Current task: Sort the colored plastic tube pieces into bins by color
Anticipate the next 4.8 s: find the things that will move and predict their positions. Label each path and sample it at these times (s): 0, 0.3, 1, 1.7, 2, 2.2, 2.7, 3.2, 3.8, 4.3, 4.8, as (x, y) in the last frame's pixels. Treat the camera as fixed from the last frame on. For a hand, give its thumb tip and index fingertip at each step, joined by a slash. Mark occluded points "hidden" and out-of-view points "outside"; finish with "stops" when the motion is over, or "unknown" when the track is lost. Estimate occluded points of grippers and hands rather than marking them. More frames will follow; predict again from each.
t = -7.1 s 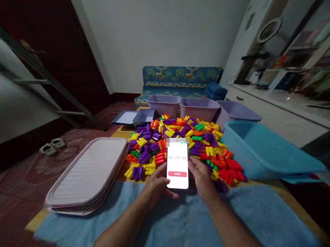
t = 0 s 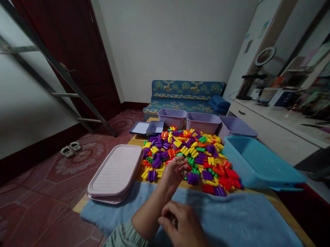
green tube piece: (203, 140) (203, 140) (203, 140) (199, 140) (190, 140) (188, 142) (193, 150) hidden hidden hidden hidden
purple tube piece: hidden hidden hidden hidden hidden hidden hidden (201, 144) (200, 152) (206, 158) (235, 142)
left hand: (183, 163)/(183, 158) (182, 154)/(182, 151) (179, 155)/(180, 155) (183, 152)/(176, 140) (187, 154)/(182, 138) (185, 153)/(183, 137) (180, 163)/(177, 144) (180, 144)/(179, 134) (182, 156)/(181, 143) (181, 156)/(181, 143) (178, 156)/(181, 143)

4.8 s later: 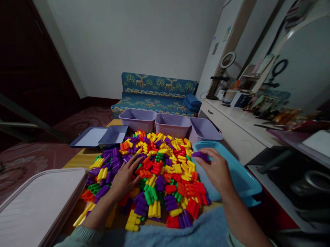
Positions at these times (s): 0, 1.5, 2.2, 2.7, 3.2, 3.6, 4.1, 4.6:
purple tube piece: (201, 156) (171, 122) hidden hidden hidden hidden hidden hidden
yellow tube piece: hidden hidden hidden hidden hidden (161, 137) (162, 142) (158, 147)
left hand: (139, 174)/(143, 157) (131, 178)/(144, 159) (135, 174)/(145, 158) (146, 150)/(148, 142) (151, 150)/(151, 142) (152, 151)/(151, 144) (152, 151)/(151, 144) (150, 152)/(154, 142)
right hand: (197, 157)/(198, 154) (171, 123)/(171, 122) (157, 143)/(157, 136) (161, 147)/(159, 144) (167, 134)/(166, 134) (160, 141)/(161, 135) (164, 139)/(164, 139) (157, 146)/(158, 144)

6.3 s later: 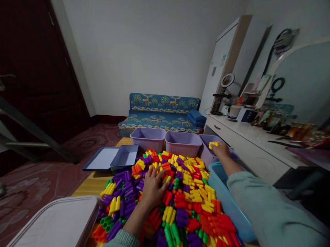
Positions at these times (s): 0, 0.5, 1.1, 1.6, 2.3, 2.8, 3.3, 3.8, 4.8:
orange tube piece: hidden hidden hidden (168, 170) (171, 167) (173, 168) (183, 170) (185, 200) (170, 176)
left hand: (167, 181)/(166, 170) (167, 182)/(166, 172) (157, 175)/(162, 165) (154, 171)/(156, 169) (157, 173)/(160, 163) (159, 170)/(159, 165) (153, 175)/(150, 178) (158, 180)/(158, 181) (141, 173)/(159, 173)

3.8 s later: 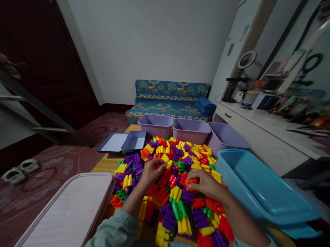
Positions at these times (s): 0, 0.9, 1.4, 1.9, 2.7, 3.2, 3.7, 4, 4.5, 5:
bunch of red tube pieces: (158, 165) (160, 164) (160, 166) (149, 159) (139, 142) (133, 141) (136, 141) stops
orange tube piece: (192, 182) (178, 160) (183, 161) (185, 164) (188, 168) (187, 168) (186, 167) (187, 161) (178, 160) (178, 160)
left hand: (166, 163)/(166, 164) (151, 155)/(168, 156) (152, 157)/(166, 153) (150, 150)/(152, 153) (121, 141)/(135, 135) (128, 135)/(133, 134) unknown
right hand: (188, 184)/(187, 183) (178, 154)/(174, 154) (183, 156)/(180, 156) (185, 160)/(183, 160) (187, 163)/(185, 163) (187, 164)/(185, 164) (186, 162)/(184, 163) (184, 161)/(183, 158) (179, 155)/(178, 149) (179, 151)/(179, 150)

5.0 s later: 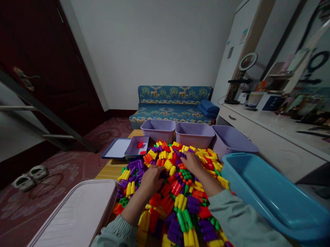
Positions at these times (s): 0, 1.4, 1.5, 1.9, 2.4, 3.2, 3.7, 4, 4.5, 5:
bunch of purple tube pieces: (180, 157) (169, 162) (168, 163) (166, 166) (167, 166) hidden hidden hidden hidden hidden
left hand: (163, 181)/(167, 172) (158, 157)/(167, 156) (160, 159)/(166, 157) (161, 158)/(167, 157) (169, 164)/(170, 158) unknown
right hand: (183, 157)/(182, 155) (172, 160)/(171, 159) (171, 160)/(169, 160) (168, 160)/(164, 160) (180, 160)/(178, 156) (196, 181)/(190, 179) (192, 174)/(189, 173) (182, 164)/(179, 160) (179, 161)/(178, 161) (174, 154)/(174, 154)

